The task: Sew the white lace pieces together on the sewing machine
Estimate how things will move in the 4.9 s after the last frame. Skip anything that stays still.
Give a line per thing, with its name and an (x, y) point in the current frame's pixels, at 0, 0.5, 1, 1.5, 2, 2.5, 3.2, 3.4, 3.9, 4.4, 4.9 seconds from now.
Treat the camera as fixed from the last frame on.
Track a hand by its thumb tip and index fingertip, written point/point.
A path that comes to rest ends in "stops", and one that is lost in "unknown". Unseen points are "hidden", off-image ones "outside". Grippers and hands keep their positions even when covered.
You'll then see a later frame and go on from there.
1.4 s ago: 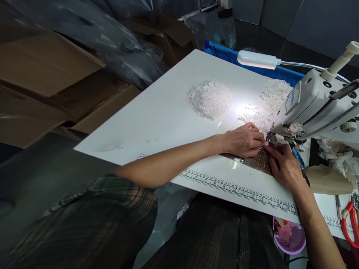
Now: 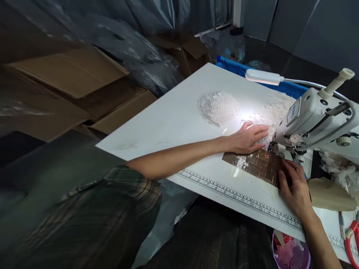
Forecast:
white lace piece: (219, 107) (219, 107) (219, 110) (240, 147) (254, 161) (252, 158) (249, 154) stops
left hand: (263, 145)/(269, 138) (260, 131)/(263, 128) (228, 115)/(225, 118) (240, 132)/(237, 132) (261, 157)/(264, 157) (257, 136)/(261, 134) (263, 162)/(267, 161) (263, 164)/(263, 163) (263, 160)/(262, 161) (261, 159)/(259, 162) (259, 157)/(257, 160)
right hand: (280, 171)/(279, 159) (276, 175)/(274, 164) (275, 175)/(274, 165) (277, 173)/(274, 163) (266, 181)/(265, 164) unknown

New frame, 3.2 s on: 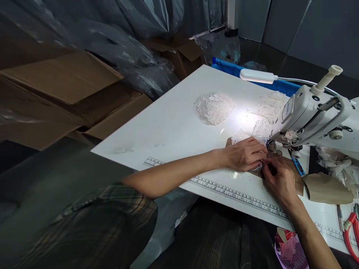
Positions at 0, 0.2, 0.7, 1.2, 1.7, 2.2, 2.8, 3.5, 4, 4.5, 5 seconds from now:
white lace piece: (247, 153) (247, 153) (250, 153) (250, 153) (249, 153) (249, 154) (249, 154) (250, 153) (251, 148) stops
left hand: (261, 160)/(265, 159) (261, 162)/(262, 161) (262, 158)/(260, 160) (259, 157)/(257, 160) (257, 155)/(255, 159) (259, 157)/(258, 158) (259, 159)/(259, 160) (258, 155)/(257, 153) (261, 151)/(266, 151) (259, 152)/(265, 150) (263, 151)/(264, 151)
right hand: (265, 163)/(261, 162) (266, 164)/(261, 161) (269, 161)/(264, 151) (271, 162)/(265, 151) (274, 162)/(266, 155) (272, 163)/(265, 155) (270, 168)/(259, 159) (269, 169)/(259, 159) (269, 168)/(260, 157) stops

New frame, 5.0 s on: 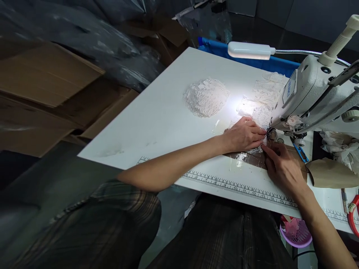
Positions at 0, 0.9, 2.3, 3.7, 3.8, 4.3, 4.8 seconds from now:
white lace piece: (251, 135) (251, 134) (252, 129) (252, 129) (252, 128) (252, 126) (252, 120)
left hand: (263, 141)/(265, 141) (261, 141)/(264, 141) (262, 140)/(265, 140) (263, 136)/(266, 135) (263, 135)/(265, 134) (265, 130)/(264, 127) (263, 137)/(262, 139)
right hand: (270, 155)/(262, 145) (270, 157)/(260, 148) (271, 154)/(262, 145) (271, 151)/(263, 141) (271, 151)/(264, 140) (281, 148)/(275, 138) (277, 142)/(273, 144)

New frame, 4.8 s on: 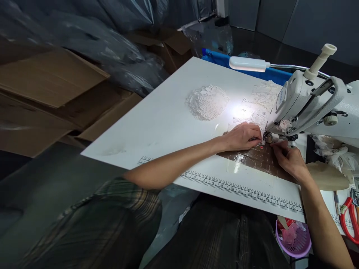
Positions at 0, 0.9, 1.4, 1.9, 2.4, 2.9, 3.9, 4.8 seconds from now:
white lace piece: (250, 124) (250, 123) (250, 123) (251, 122) (252, 121) (251, 120) (250, 122) (258, 127)
white lace piece: hidden hidden hidden hidden hidden hidden (208, 103) (228, 146)
left hand: (260, 140)/(259, 143) (260, 144)/(260, 147) (258, 144)/(260, 146) (258, 146)/(258, 148) (257, 148)/(256, 146) (258, 150)/(259, 141) (253, 134)/(255, 123) (227, 125)/(223, 127)
right hand: (273, 146)/(269, 147) (270, 151)/(263, 142) (272, 149)/(262, 142) (268, 152)/(260, 144) (266, 152)/(262, 142) (278, 143)/(272, 149) (273, 155)/(270, 147) (271, 156)/(266, 146)

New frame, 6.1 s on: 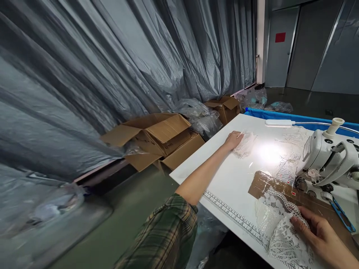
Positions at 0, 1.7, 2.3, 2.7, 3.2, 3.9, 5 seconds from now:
white lace piece: hidden (278, 200) (276, 200) (277, 202) (275, 197) (280, 188) (280, 187)
left hand: (243, 133)/(245, 138) (274, 189)/(271, 181) (291, 197)/(292, 195) (294, 201)/(294, 197) (290, 187)/(289, 187) (284, 197)/(281, 200) (283, 191)/(280, 196)

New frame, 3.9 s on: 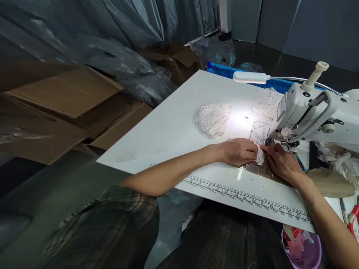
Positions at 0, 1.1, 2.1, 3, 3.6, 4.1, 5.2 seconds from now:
white lace piece: (251, 152) (251, 152) (252, 152) (252, 150) (252, 150) (253, 149) (253, 145)
left hand: (255, 160)/(252, 163) (254, 155)/(251, 160) (256, 161)/(253, 164) (258, 161)/(260, 151) (257, 162)/(259, 153) (257, 157)/(259, 153) (258, 151)/(263, 149)
right hand: (267, 154)/(259, 146) (267, 156)/(262, 147) (270, 160)/(262, 150) (268, 169)/(258, 161) (268, 169)/(257, 160) (267, 168)/(258, 159) (266, 165)/(259, 156)

